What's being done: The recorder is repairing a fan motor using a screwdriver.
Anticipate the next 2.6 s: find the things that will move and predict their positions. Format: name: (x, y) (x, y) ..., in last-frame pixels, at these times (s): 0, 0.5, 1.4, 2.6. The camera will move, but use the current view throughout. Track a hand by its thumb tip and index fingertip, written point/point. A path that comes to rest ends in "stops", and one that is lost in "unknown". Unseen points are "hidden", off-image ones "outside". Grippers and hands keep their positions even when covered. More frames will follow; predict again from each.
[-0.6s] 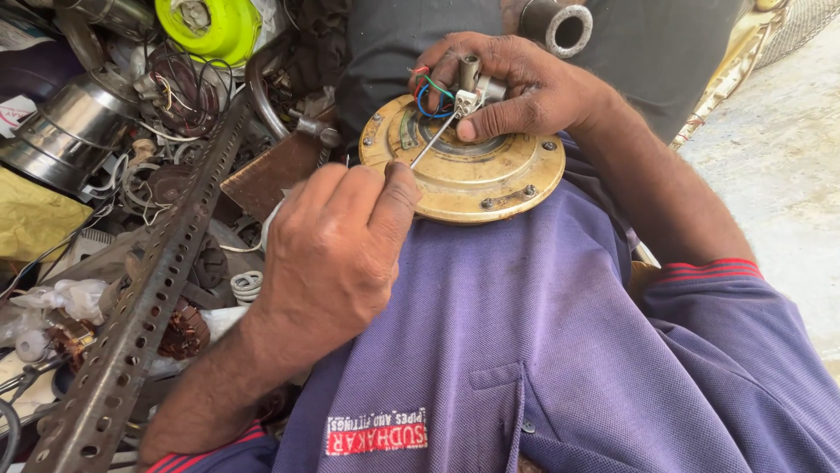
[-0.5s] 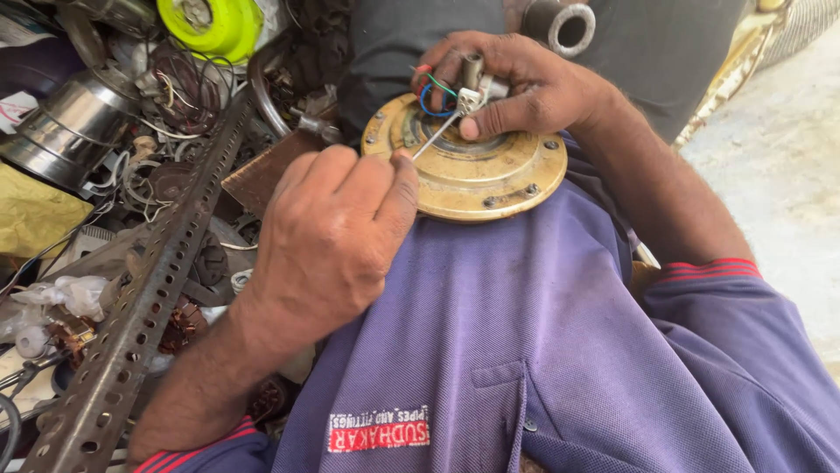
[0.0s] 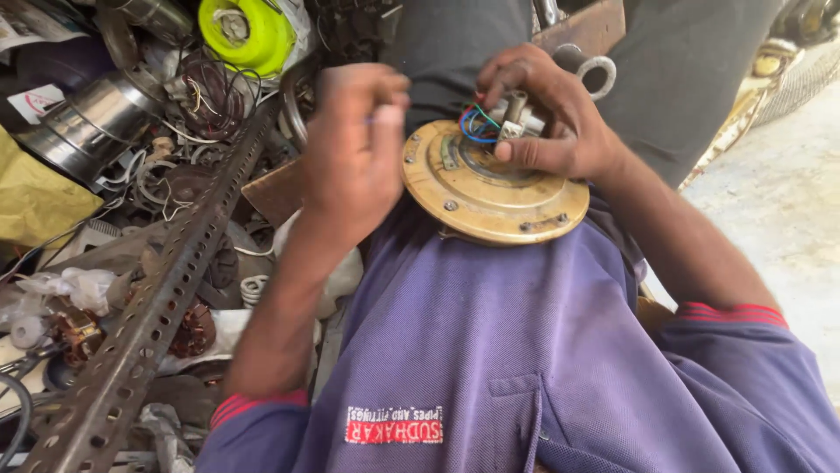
thin metal screwdriver: (503, 112) (531, 74) (524, 73) (533, 89)
round cream fan motor with wires: (495, 180) (497, 182) (498, 185) (511, 189)
left hand: (394, 108)/(391, 91) (501, 113)/(497, 102) (493, 116)/(488, 110) (490, 133)/(483, 134)
right hand: (498, 160)/(492, 111) (503, 127)/(524, 86) (498, 129)/(514, 96) (521, 155)/(514, 96)

